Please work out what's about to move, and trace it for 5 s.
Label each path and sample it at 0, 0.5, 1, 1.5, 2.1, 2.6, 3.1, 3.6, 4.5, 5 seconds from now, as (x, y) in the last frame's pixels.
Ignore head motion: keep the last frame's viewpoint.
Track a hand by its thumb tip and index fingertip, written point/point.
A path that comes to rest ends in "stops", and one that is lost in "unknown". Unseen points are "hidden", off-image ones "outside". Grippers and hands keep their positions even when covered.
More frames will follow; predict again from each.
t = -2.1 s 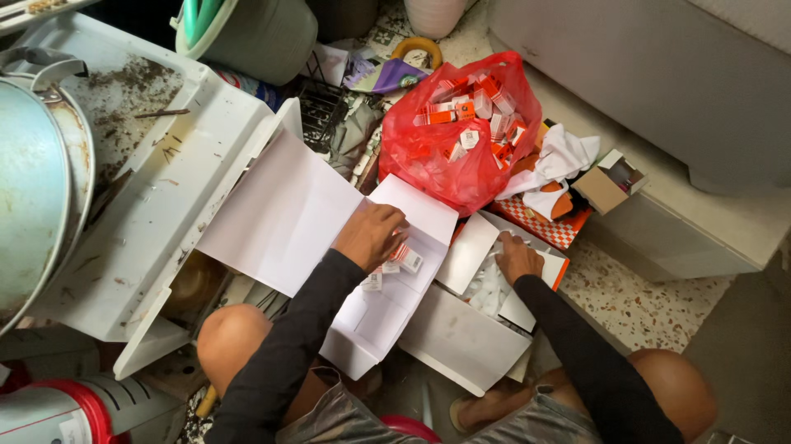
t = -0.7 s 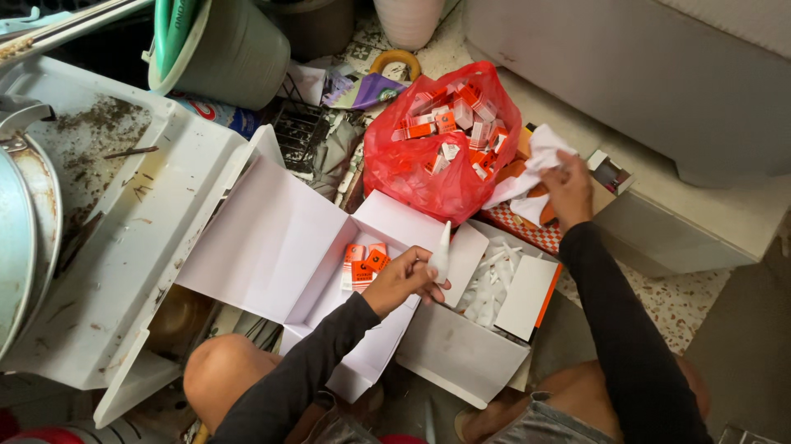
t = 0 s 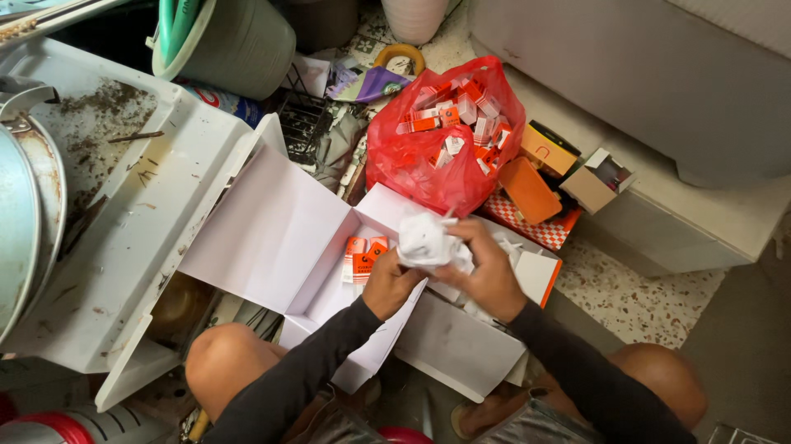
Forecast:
white cloth: (429, 243) (433, 249) (443, 247) (458, 244) (436, 267) (436, 274) (447, 268) (450, 263) (453, 264) (445, 268)
small white glue bottle: hidden hidden hidden (429, 255) (425, 230) (423, 228) (445, 239) (441, 240) (445, 241) (432, 242)
left hand: (431, 266)/(432, 251) (424, 260)/(424, 255) (440, 273)/(433, 248) (421, 250)/(428, 240) (422, 251)/(418, 229) (416, 252)/(412, 236) (427, 266)/(420, 255) (428, 257)/(426, 250) (440, 267)/(435, 254) (428, 256)/(428, 243)
right hand: (446, 258)/(452, 229) (443, 262)/(451, 257) (448, 262)/(457, 249) (460, 235)/(476, 204) (426, 273)/(429, 249) (432, 266)/(433, 252) (432, 261)/(443, 243) (429, 258)/(442, 241) (437, 273)/(444, 242) (433, 281)/(433, 235)

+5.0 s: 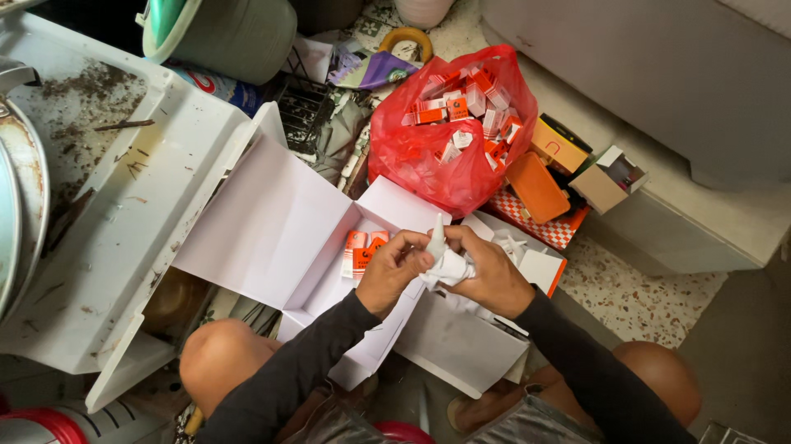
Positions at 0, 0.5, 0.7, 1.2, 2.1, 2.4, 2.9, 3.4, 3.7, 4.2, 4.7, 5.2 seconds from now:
white cloth: (449, 268) (459, 274) (460, 262) (466, 273) (449, 259) (449, 259) (464, 267) (575, 168) (552, 165) (554, 178) stops
small white glue bottle: (436, 242) (437, 236) (435, 234) (437, 237) (439, 242) (431, 231) (428, 232) (424, 233) (412, 216) (402, 207) (398, 204) (430, 226)
left hand: (432, 256)/(432, 242) (429, 253)/(433, 255) (441, 263)/(434, 257) (441, 268)/(440, 249) (431, 258)/(429, 242) (428, 252)/(425, 237) (443, 271)/(440, 258) (423, 246)/(416, 236) (410, 231)/(405, 217) (399, 224)/(391, 209) (389, 226)/(401, 227) (442, 265)/(444, 236)
right hand: (436, 283)/(438, 235) (448, 257)/(449, 238) (446, 259)/(450, 231) (463, 256)/(454, 235) (440, 273)/(448, 235) (444, 271)/(446, 235) (460, 251)/(459, 235) (577, 163)/(611, 127) (533, 143)/(526, 127) (509, 136)/(517, 117) (521, 144)/(532, 132) (497, 214)/(503, 212)

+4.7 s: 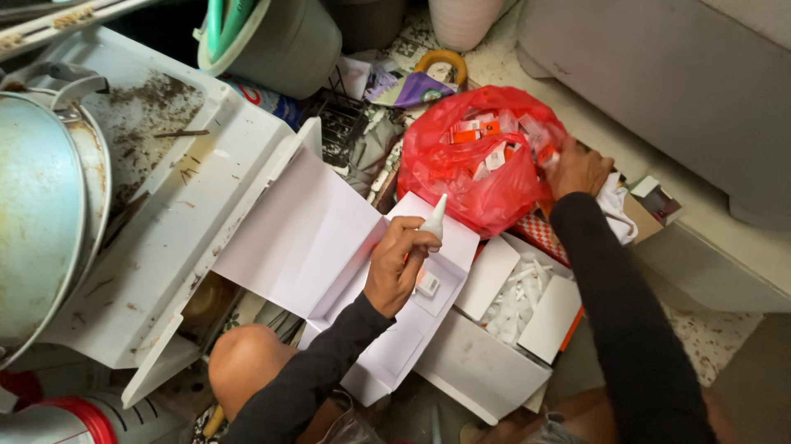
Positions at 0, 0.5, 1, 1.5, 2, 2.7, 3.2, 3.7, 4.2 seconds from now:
small white glue bottle: (434, 222) (466, 246) (490, 282) (483, 271) (499, 279) (493, 282) hidden hidden hidden
small orange and white glue carton: hidden (515, 230) (494, 297) (496, 282) (488, 293) (480, 300) (482, 292) (482, 285) (494, 287)
left hand: (423, 243)/(436, 245) (476, 286)/(480, 257) (485, 314)/(495, 299) (471, 297)/(487, 286) (466, 307)/(492, 297) (465, 292)/(469, 291) (466, 296)/(464, 298) (466, 293)/(464, 280) (472, 292)/(480, 284)
right hand: (553, 167)/(565, 155) (530, 238)/(536, 235) (494, 274)/(495, 279) (496, 284)/(495, 286) (499, 289)/(497, 264) (489, 293)/(489, 272) (478, 309)/(489, 261) (478, 294)/(499, 283) (510, 286)/(510, 271)

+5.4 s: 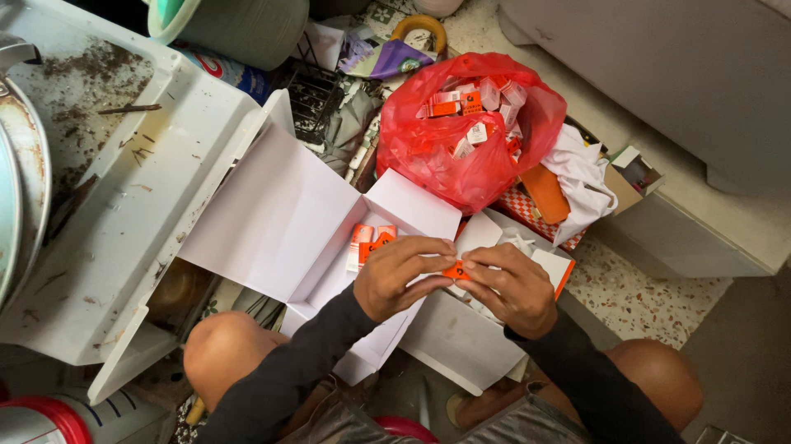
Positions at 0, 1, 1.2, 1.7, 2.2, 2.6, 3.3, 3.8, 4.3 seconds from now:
white cloth: (580, 179) (580, 179) (580, 179) (580, 179) (580, 179) (580, 179) (578, 170) (530, 220) (456, 251)
small white glue bottle: hidden hidden hidden hidden hidden (458, 260) (445, 231) stops
small orange and white glue carton: (455, 270) (398, 238) (404, 241) (408, 244) (402, 241) (396, 237) stops
left hand: (458, 279)/(459, 262) (394, 230)/(379, 225) (392, 233)/(381, 223) (405, 237)/(399, 227) (431, 247)/(429, 235) (452, 268)/(452, 259) (442, 250)/(439, 233) (443, 246)/(443, 240) (445, 258)/(443, 252)
right hand: (458, 279)/(462, 267) (532, 243)/(530, 234) (516, 255)/(513, 242) (498, 260)/(500, 237) (511, 245)/(515, 238) (464, 255)/(462, 251) (566, 217)/(575, 196) (555, 229)/(559, 201) (447, 258)/(457, 234)

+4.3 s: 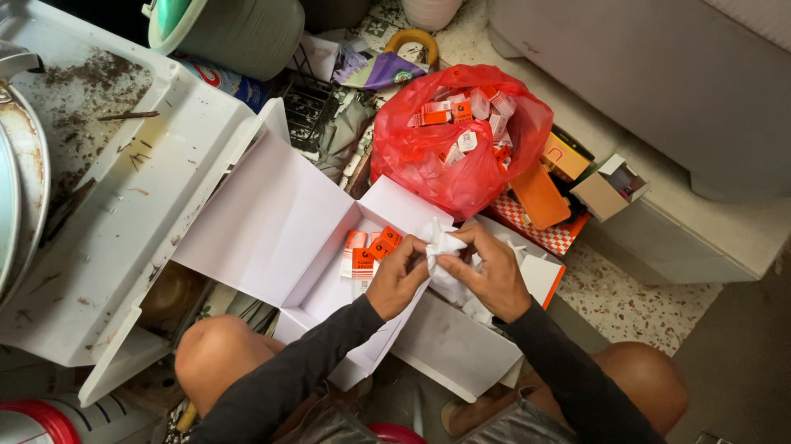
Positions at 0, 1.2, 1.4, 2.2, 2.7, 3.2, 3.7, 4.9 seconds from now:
white cloth: (445, 253) (455, 265) (447, 270) (440, 265) (456, 274) (455, 270) (454, 261) (434, 277)
small white glue bottle: (436, 234) (450, 244) (438, 243) (436, 242) hidden hidden hidden (429, 255)
left hand: (435, 261)/(434, 256) (443, 272)/(447, 253) (427, 255)/(434, 249) (430, 252)/(427, 239) (448, 284)/(449, 252) (440, 277)/(449, 260) (429, 258)/(440, 251) (427, 259)/(431, 248)
right hand: (437, 260)/(447, 237) (456, 245)/(466, 233) (448, 256)/(453, 243) (440, 265)/(452, 247) (457, 254)/(460, 240) (453, 259)/(463, 240) (447, 265)/(450, 247) (440, 267)/(437, 245)

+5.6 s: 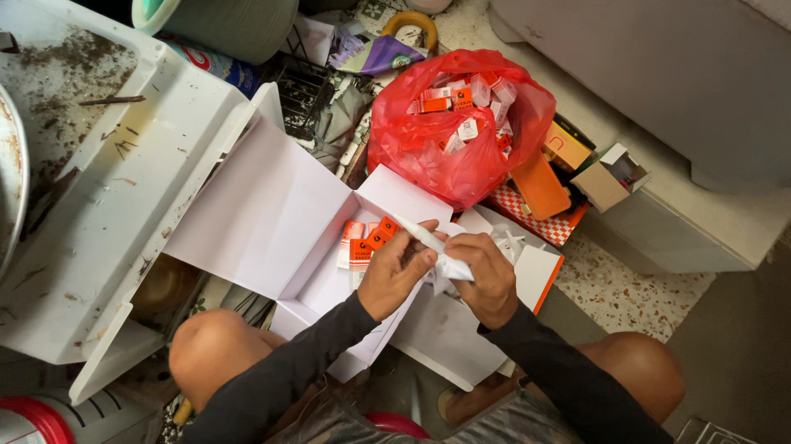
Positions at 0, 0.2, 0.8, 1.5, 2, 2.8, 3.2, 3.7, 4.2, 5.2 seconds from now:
white cloth: (450, 268) (445, 268) (460, 259) (460, 278) (456, 267) (456, 262) (516, 221) (558, 151) (570, 147) (570, 147)
small white glue bottle: (423, 234) (422, 233) hidden hidden hidden hidden (442, 247) (429, 228) (402, 207) (425, 247)
left hand: (433, 253)/(435, 224) (429, 247)/(437, 220) (439, 268)/(449, 253) (439, 254)/(452, 260) (434, 255)/(443, 257) (436, 256)/(439, 263) (436, 254)/(440, 261) (421, 235)/(418, 247) (398, 218)/(407, 220) (441, 257)/(432, 235)
right hand: (434, 259)/(439, 250) (436, 263)/(437, 258) (440, 263)/(458, 241) (455, 265)/(457, 245) (457, 251)/(466, 244) (444, 269)/(446, 244) (531, 206)/(551, 209) (564, 155)/(579, 134) (467, 128)/(483, 112) (443, 279)/(448, 252)

